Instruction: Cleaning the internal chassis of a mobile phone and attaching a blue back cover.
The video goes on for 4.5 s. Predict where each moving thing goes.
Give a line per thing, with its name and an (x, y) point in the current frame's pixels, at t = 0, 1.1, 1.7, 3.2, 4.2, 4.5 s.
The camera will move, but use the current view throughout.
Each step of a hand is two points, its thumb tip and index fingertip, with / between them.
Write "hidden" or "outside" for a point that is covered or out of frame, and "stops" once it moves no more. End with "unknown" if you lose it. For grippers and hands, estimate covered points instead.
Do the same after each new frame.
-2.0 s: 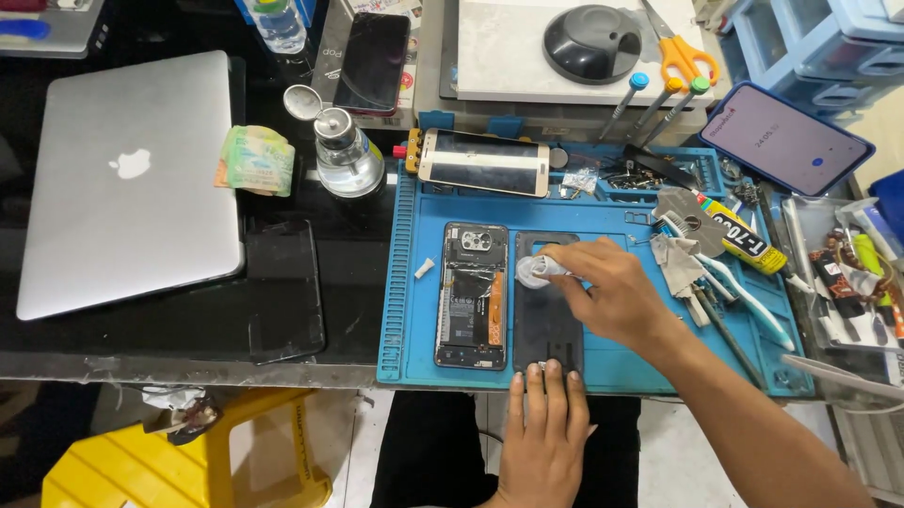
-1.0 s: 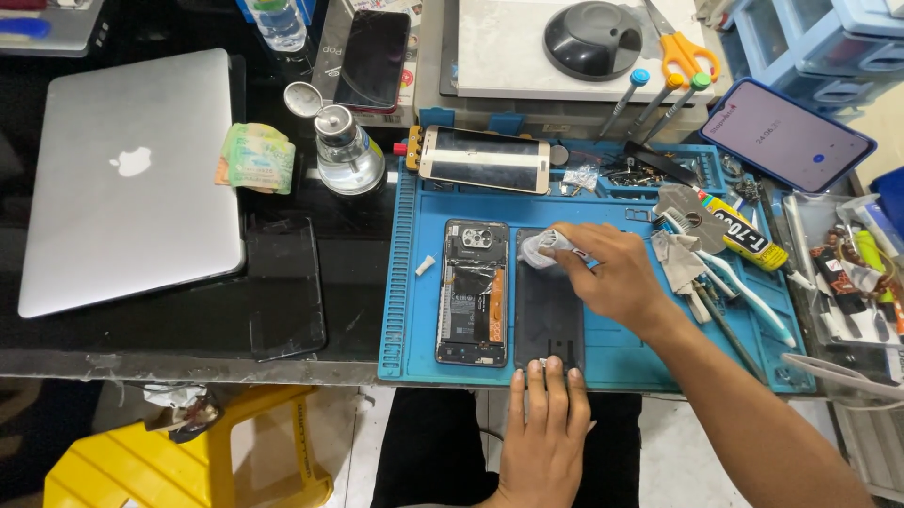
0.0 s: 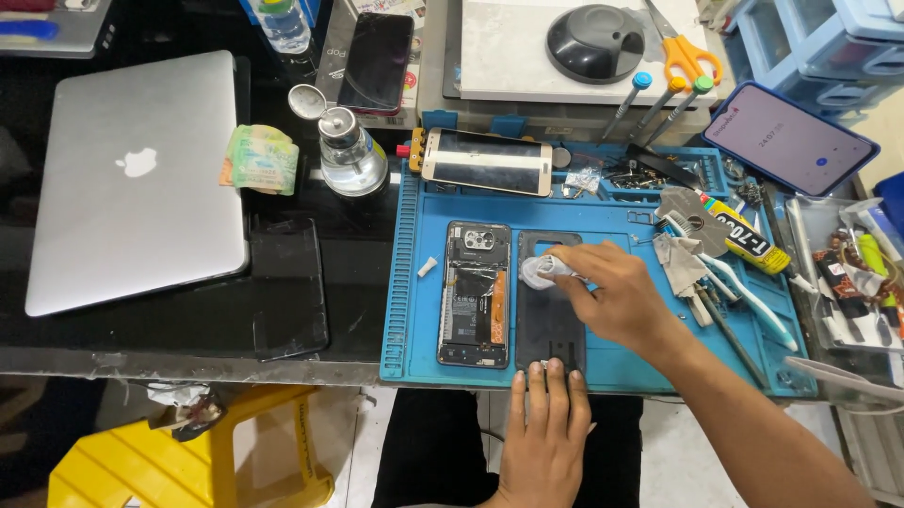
white crumpled glue tube: (542, 270) (544, 265) (544, 273) (544, 296) (543, 304) (543, 308)
right hand: (553, 277)/(547, 257) (552, 272)/(546, 253) (551, 281)/(546, 261) (554, 302)/(545, 284) (552, 310)/(545, 291) (551, 314)/(543, 289)

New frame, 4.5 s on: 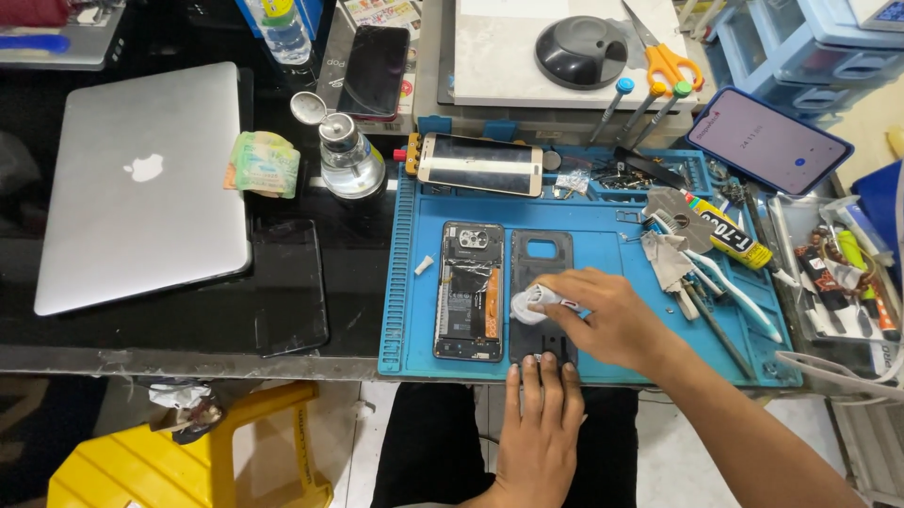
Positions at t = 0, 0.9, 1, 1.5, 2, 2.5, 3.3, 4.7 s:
white crumpled glue tube: (534, 302) (534, 302) (533, 309) (532, 304) (534, 326) (534, 334) (534, 341) (534, 352)
left hand: (584, 413)/(569, 366) (584, 414)/(569, 366) (584, 414)/(569, 366) (583, 415)/(567, 365) (582, 417)/(567, 369) (581, 417)/(568, 372) (580, 423)/(567, 374) (582, 433)/(570, 376)
right hand: (541, 307)/(534, 284) (546, 307)/(536, 287) (545, 314)/(536, 293) (542, 312)/(536, 291) (544, 332)/(535, 311) (543, 341)/(534, 320) (540, 347)/(531, 331) (548, 354)/(531, 341)

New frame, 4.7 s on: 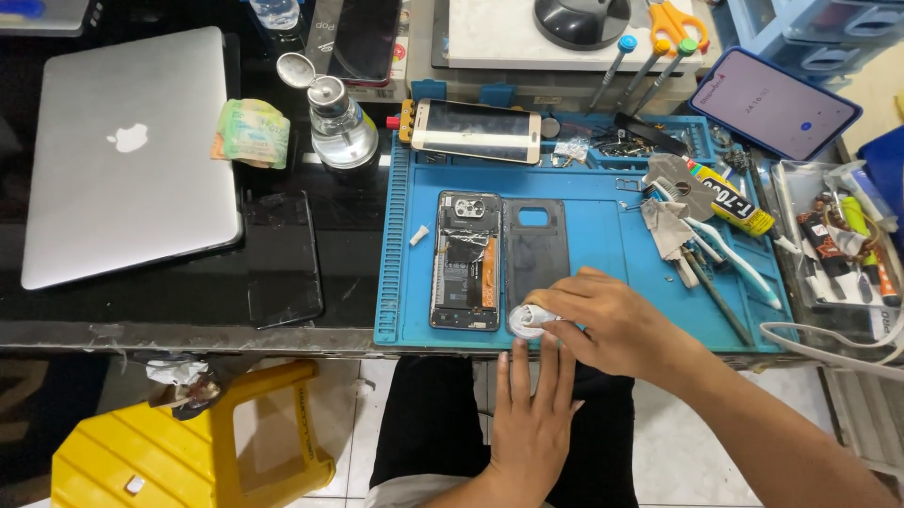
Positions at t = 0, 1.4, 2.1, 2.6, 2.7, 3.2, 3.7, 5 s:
white crumpled glue tube: (531, 319) (550, 325) (560, 324) (557, 325) (559, 325) (577, 324) (574, 325) (582, 322)
left hand: (579, 402)/(567, 345) (495, 287)/(509, 289) (489, 290)/(511, 288) stops
right hand: (545, 321)/(528, 309) (561, 326)/(544, 308) (571, 325)/(555, 309) (569, 326)/(551, 310) (572, 327)/(554, 311) (589, 328)/(572, 311) (582, 328)/(565, 311) (589, 326)/(572, 310)

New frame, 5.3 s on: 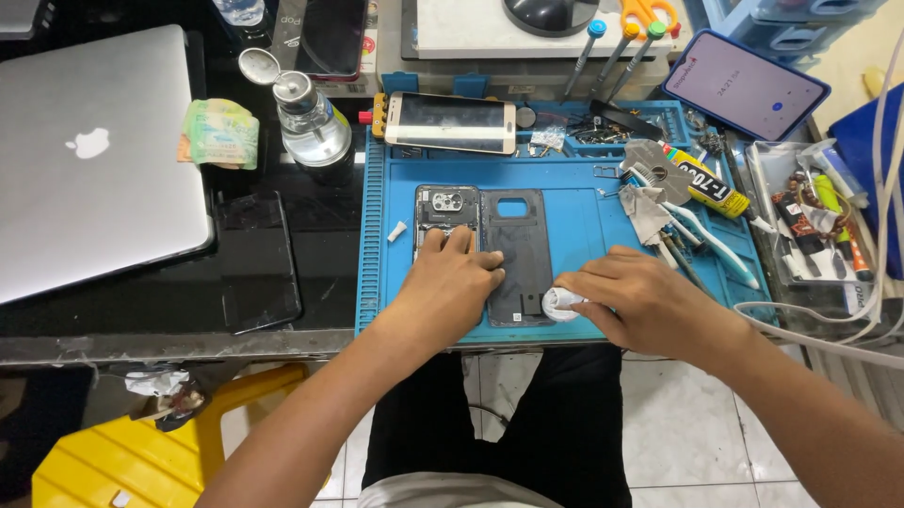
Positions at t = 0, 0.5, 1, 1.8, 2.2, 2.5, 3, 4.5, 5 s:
white crumpled glue tube: (562, 302) (541, 302) (536, 310) (534, 270) (534, 279) (532, 240) (530, 215) (549, 260) (551, 267)
right hand: (573, 306)/(557, 291) (549, 301)/(542, 293) (543, 308)/(547, 306) (539, 269)/(550, 272) (538, 276)/(549, 280) (538, 237)/(549, 241) (537, 210)/(548, 214) (553, 257)/(539, 245) (554, 263)/(539, 249)

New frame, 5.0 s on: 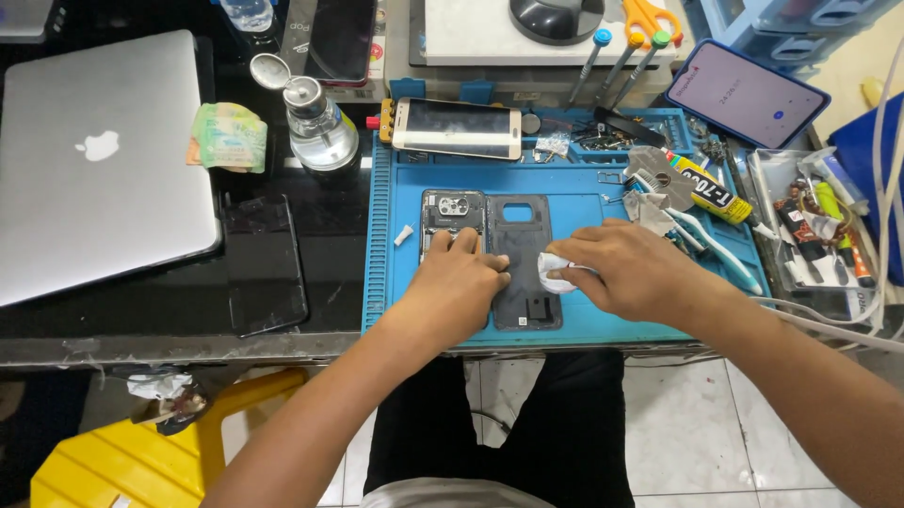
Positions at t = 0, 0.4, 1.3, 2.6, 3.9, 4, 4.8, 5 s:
white crumpled glue tube: (557, 272) (555, 269) (560, 299) (526, 312) (558, 309) (557, 308) (551, 276) (551, 262)
right hand: (560, 268)/(544, 254) (560, 270)/(543, 253) (567, 300)/(551, 285) (536, 310)/(519, 298) (569, 309)/(552, 295) (567, 308)/(549, 295) (558, 276)/(551, 262) (559, 263)/(548, 247)

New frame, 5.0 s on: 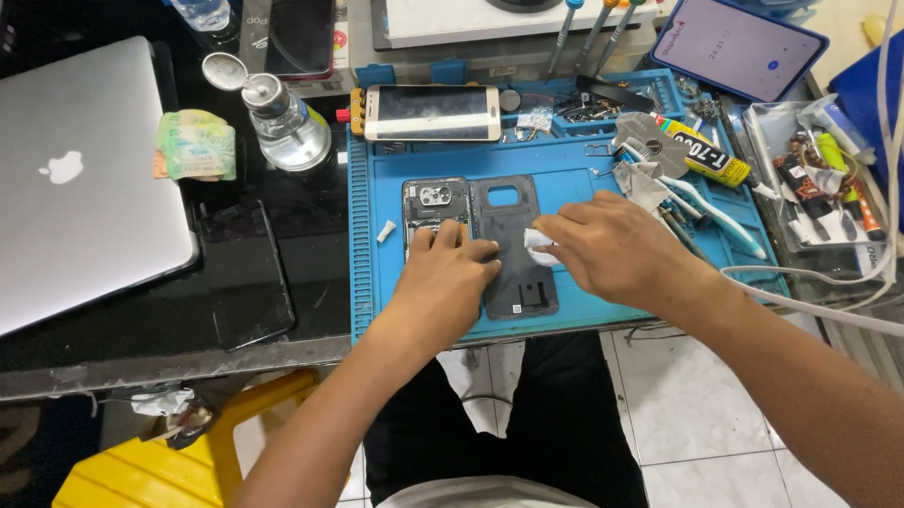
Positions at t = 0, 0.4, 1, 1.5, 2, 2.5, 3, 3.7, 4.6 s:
white crumpled glue tube: (540, 246) (534, 224) (548, 160) (495, 152) (485, 157) (485, 157) (499, 156) (502, 156) (521, 150)
left hand: (464, 282)/(492, 274) (466, 281)/(493, 275) (461, 281)/(492, 273) (457, 279)/(494, 267) (459, 279)/(494, 267) (465, 278)/(494, 269) (464, 279)/(495, 270) (468, 281)/(498, 269) (545, 328)/(512, 280)
right hand: (548, 246)/(536, 230) (542, 223)/(531, 209) (547, 166)/(540, 159) (487, 154)/(491, 147) (481, 157)/(480, 143) (484, 157)/(481, 146) (500, 155)/(495, 145) (503, 152)/(496, 145) (519, 155)/(516, 138)

